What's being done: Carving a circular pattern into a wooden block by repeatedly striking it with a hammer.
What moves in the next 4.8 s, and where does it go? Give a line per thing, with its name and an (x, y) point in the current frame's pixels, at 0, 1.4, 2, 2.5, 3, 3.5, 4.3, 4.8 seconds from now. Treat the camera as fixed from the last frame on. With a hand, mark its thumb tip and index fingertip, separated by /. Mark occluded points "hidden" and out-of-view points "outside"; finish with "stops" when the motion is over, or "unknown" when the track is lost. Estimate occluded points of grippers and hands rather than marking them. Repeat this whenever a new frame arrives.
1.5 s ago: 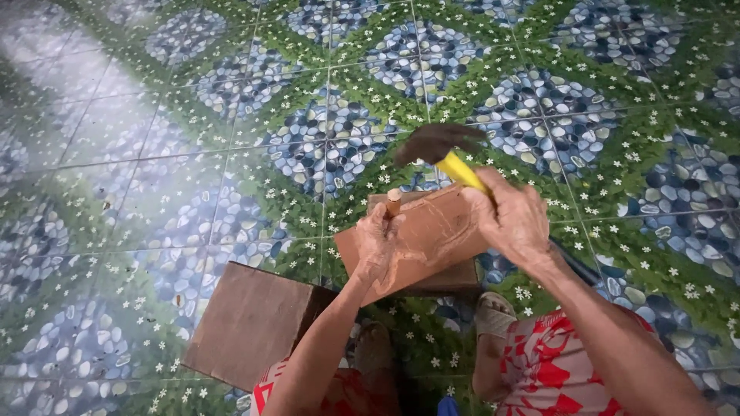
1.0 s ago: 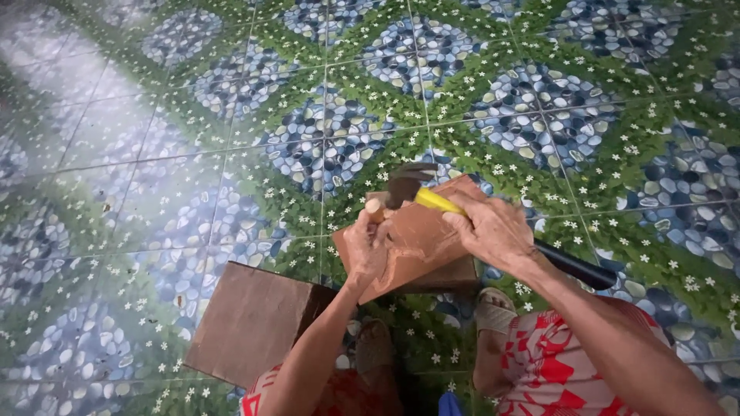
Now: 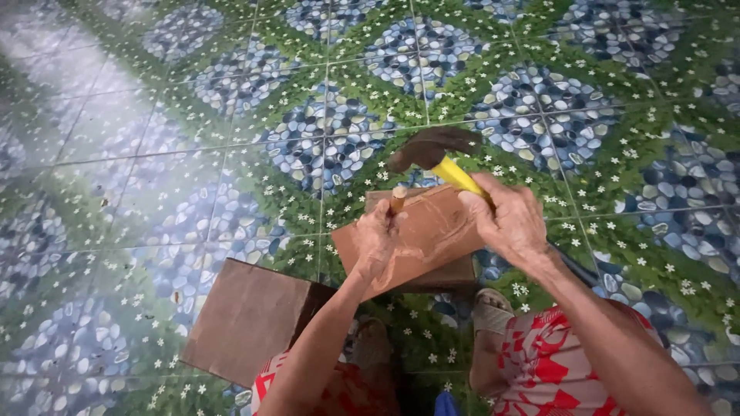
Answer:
claw hammer with yellow and black handle: (468, 185) (463, 195) (434, 212) (443, 205) (453, 206) (461, 217) (466, 198) (429, 199)
wood-handled chisel: (394, 208) (383, 219) (377, 223) (384, 218) (404, 238) (390, 226) (378, 215) (377, 212)
left hand: (402, 221)/(394, 220) (392, 223)/(385, 225) (389, 226)/(383, 227) (394, 221)/(386, 225) (411, 246)/(403, 233) (402, 231)/(392, 235) (389, 219)/(381, 220) (385, 218)/(379, 216)
right hand: (465, 201)/(466, 184) (462, 210)/(463, 201) (433, 222)/(430, 208) (440, 218)/(439, 203) (454, 214)/(449, 199) (462, 229)/(456, 216) (461, 207)/(455, 192) (424, 206)/(425, 193)

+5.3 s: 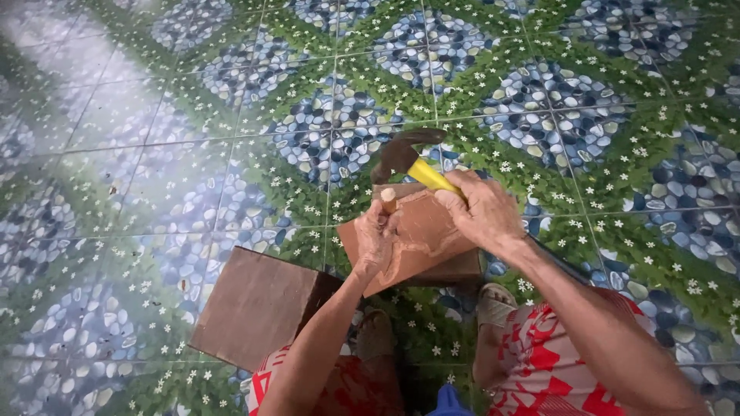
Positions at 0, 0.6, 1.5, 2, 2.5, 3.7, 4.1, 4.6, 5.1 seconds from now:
claw hammer with yellow and black handle: (442, 187) (455, 206) (479, 187) (487, 190) (473, 206) (528, 185) (523, 188) (523, 189) (498, 189)
wood-handled chisel: (386, 211) (392, 217) (408, 234) (392, 218) (392, 218) (405, 227) (378, 210) (385, 213) (384, 212)
left hand: (399, 214)/(393, 215) (405, 220)/(397, 223) (415, 236)/(409, 227) (403, 223)/(396, 218) (399, 220)/(396, 217) (399, 216)/(412, 236) (392, 211)/(388, 212) (398, 213)/(390, 212) (400, 215)/(391, 215)
right hand: (442, 199)/(442, 191) (462, 207)/(460, 189) (478, 201)/(473, 184) (481, 201)/(479, 188) (466, 214)/(469, 202) (540, 178)/(517, 191) (533, 184)/(511, 188) (533, 186)/(520, 199) (502, 201)/(498, 200)

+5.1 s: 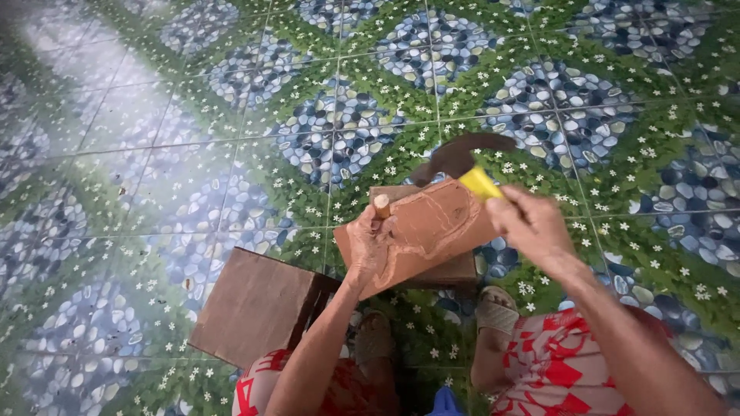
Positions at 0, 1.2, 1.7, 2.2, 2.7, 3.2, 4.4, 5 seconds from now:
claw hammer with yellow and black handle: (490, 194) (444, 200) (516, 163) (550, 166) (538, 170) (532, 176) (524, 184) (524, 184)
wood-handled chisel: (380, 215) (384, 218) (378, 225) (376, 212) (398, 282) (395, 283) (376, 208) (383, 208)
left hand: (396, 218)/(388, 218) (398, 220)/(389, 224) (392, 223)/(386, 228) (382, 212)/(372, 224) (409, 287)/(408, 249) (392, 286)/(416, 253) (395, 215)/(385, 208) (398, 219)/(391, 213)
right hand: (494, 207)/(491, 205) (444, 216)/(443, 208) (520, 155)/(503, 159) (557, 145)/(539, 152) (546, 150)/(526, 156) (541, 158)/(517, 164) (530, 164)/(508, 169) (529, 167)/(508, 172)

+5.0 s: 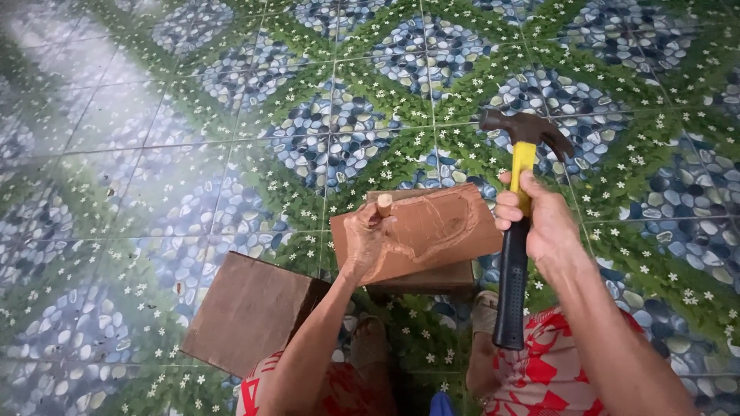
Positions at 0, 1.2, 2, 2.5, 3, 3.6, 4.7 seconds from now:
claw hammer with yellow and black handle: (521, 191) (440, 202) (443, 206) (455, 203) stops
right hand: (526, 174)/(506, 178) (441, 214)/(444, 206) (438, 213)/(438, 201) (450, 209)/(449, 199) (448, 211)/(445, 203) (453, 213)/(449, 203) (455, 211)/(451, 192)

